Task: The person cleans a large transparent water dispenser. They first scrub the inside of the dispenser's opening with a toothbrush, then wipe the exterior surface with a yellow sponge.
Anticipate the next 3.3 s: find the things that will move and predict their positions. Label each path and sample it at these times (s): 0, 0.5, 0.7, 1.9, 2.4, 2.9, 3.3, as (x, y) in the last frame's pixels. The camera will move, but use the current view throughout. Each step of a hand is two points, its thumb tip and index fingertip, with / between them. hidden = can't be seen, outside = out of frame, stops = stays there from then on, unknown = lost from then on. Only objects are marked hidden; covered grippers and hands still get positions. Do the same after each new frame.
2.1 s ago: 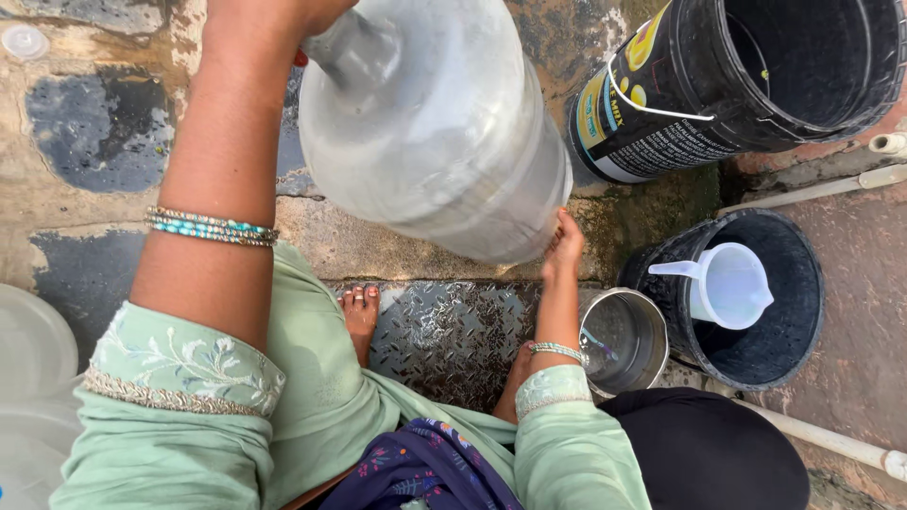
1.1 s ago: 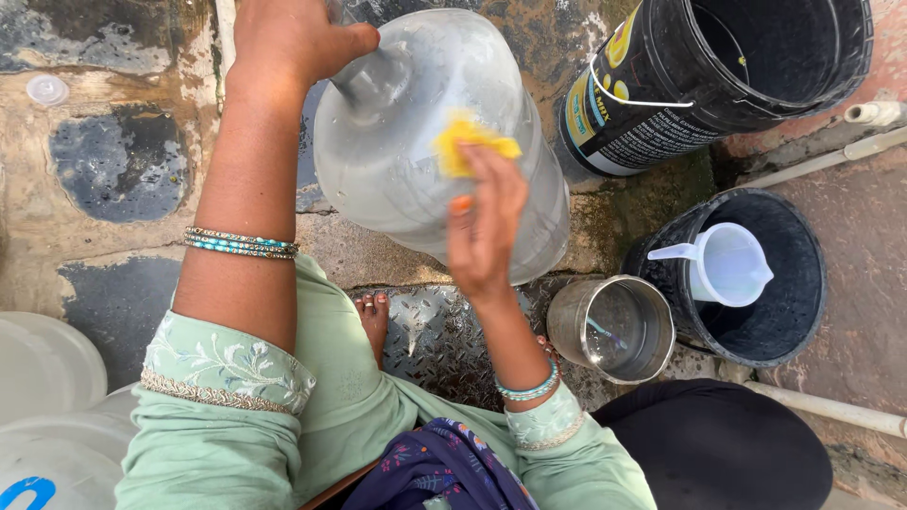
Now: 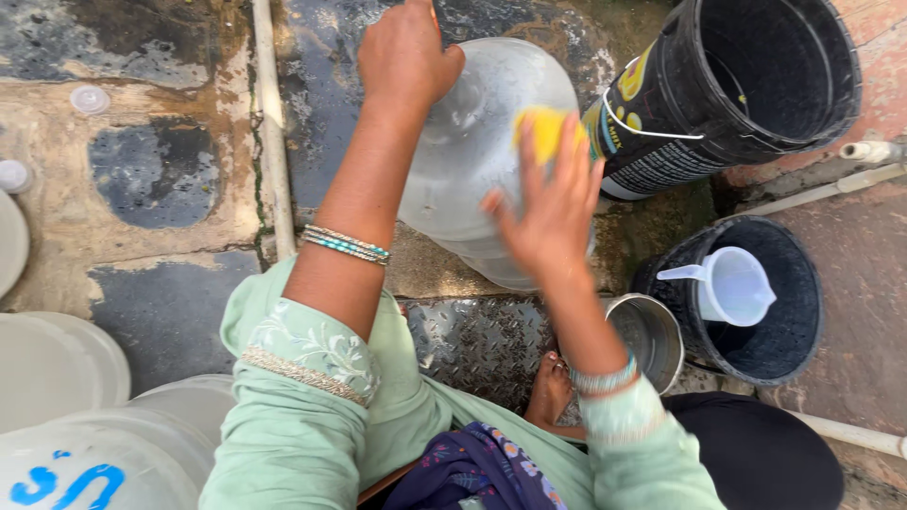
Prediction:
yellow sponge: (546, 133) (475, 48) (504, 84) (597, 139) (594, 170) (564, 153) (627, 199)
right hand: (496, 189)/(531, 122) (485, 48)/(482, 42) (466, 130)/(478, 92) (570, 188)/(597, 135) (579, 212)/(587, 171) (555, 229)/(556, 163) (620, 205)/(616, 183)

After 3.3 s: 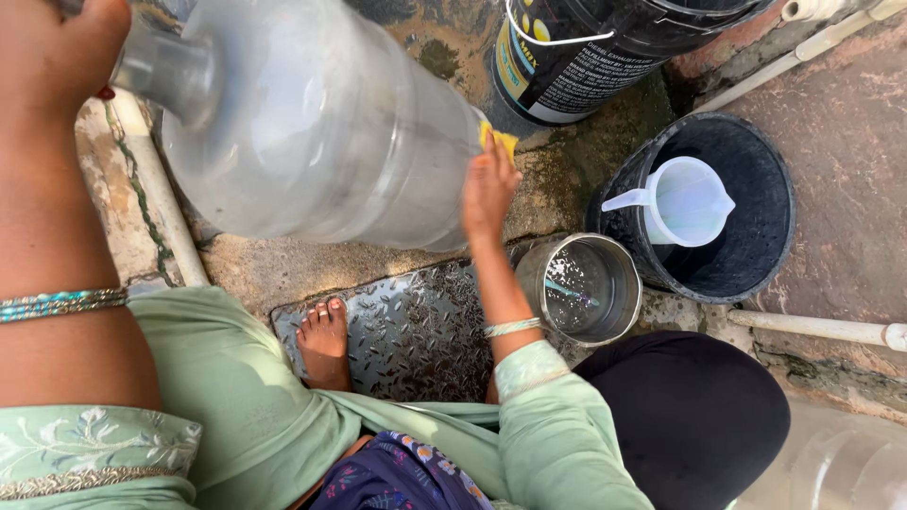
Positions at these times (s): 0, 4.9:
yellow sponge: (497, 140) (221, 143)
right hand: (482, 151)/(488, 121) (182, 239)/(182, 139)

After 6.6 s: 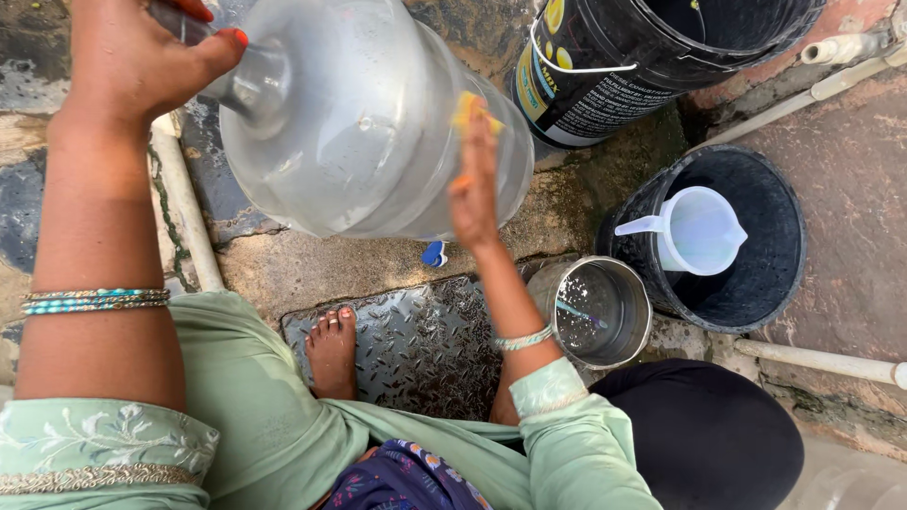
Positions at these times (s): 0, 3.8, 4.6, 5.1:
large transparent water dispenser jug: (371, 116) hidden (327, 163) (309, 155)
yellow sponge: (475, 116) (364, 186) (351, 67) (347, 163)
right hand: (470, 194)/(475, 123) (324, 271)/(367, 168) (299, 158)/(359, 58) (282, 261)/(345, 152)

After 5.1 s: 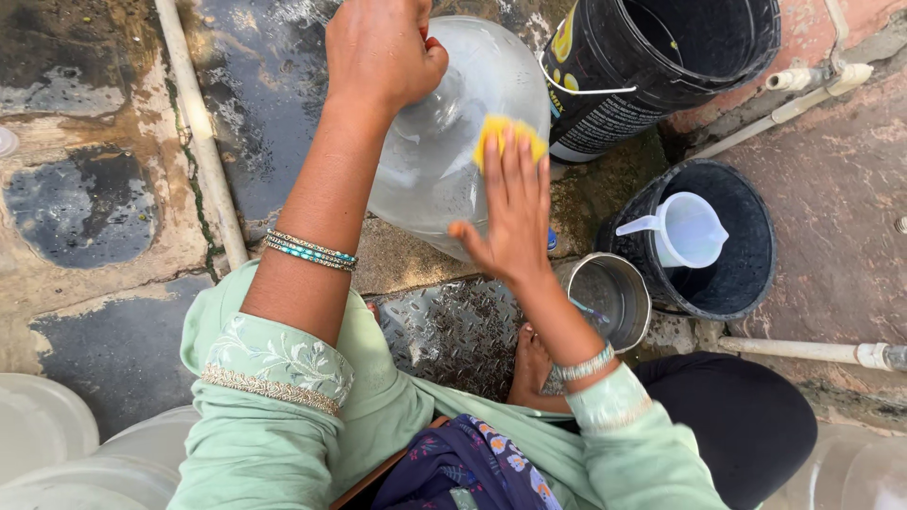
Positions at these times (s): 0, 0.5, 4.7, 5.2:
large transparent water dispenser jug: (456, 139) (471, 132) (451, 137) (432, 121)
yellow sponge: (507, 142) (487, 194) (568, 170) (507, 149)
left hand: (430, 41)/(416, 29) (426, 38)/(424, 26) (343, 58)/(341, 51) (346, 65)/(343, 56)
right hand: (449, 221)/(497, 135) (426, 266)/(483, 191) (553, 191)/(567, 171) (476, 223)/(508, 164)

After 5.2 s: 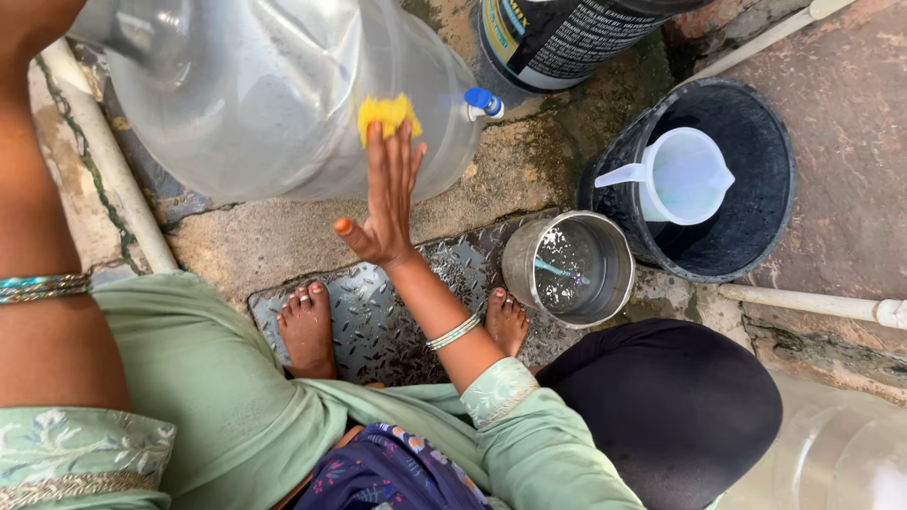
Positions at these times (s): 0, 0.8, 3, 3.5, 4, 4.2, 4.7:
large transparent water dispenser jug: (286, 88) (316, 100) hidden hidden (313, 110) (309, 114) (277, 110)
yellow sponge: (387, 118) hidden (466, 141) (505, 157) (465, 140) (439, 129) (310, 75)
left hand: (123, 26)/(117, 13) outside unknown
right hand: (354, 219)/(397, 135) (540, 175)/(501, 156) (447, 163)/(473, 123) (504, 158)/(503, 148) (557, 147)/(506, 150) (522, 98)/(498, 100) (297, 167)/(328, 50)

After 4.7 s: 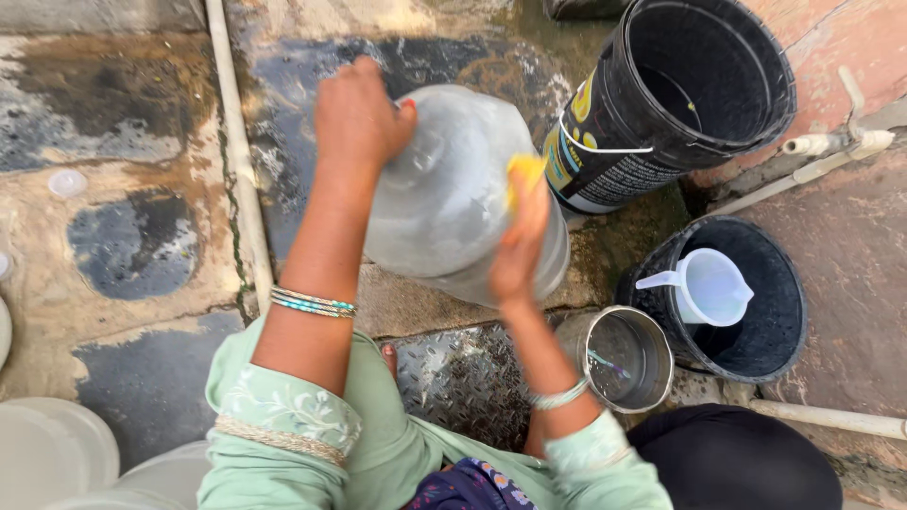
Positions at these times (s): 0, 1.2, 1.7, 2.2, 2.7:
large transparent water dispenser jug: (461, 191) (470, 189) (474, 180) (473, 181) (482, 187)
yellow sponge: (524, 176) (421, 209) (476, 203) (493, 252) (575, 220)
left hand: (410, 102)/(375, 79) (440, 101)/(426, 110) (420, 93)/(406, 100) (405, 104)/(399, 103) (406, 115)/(404, 113)
right hand: (518, 224)/(524, 162) (356, 288)/(378, 215) (425, 277)/(457, 205) (440, 307)/(491, 249) (597, 214)/(575, 207)

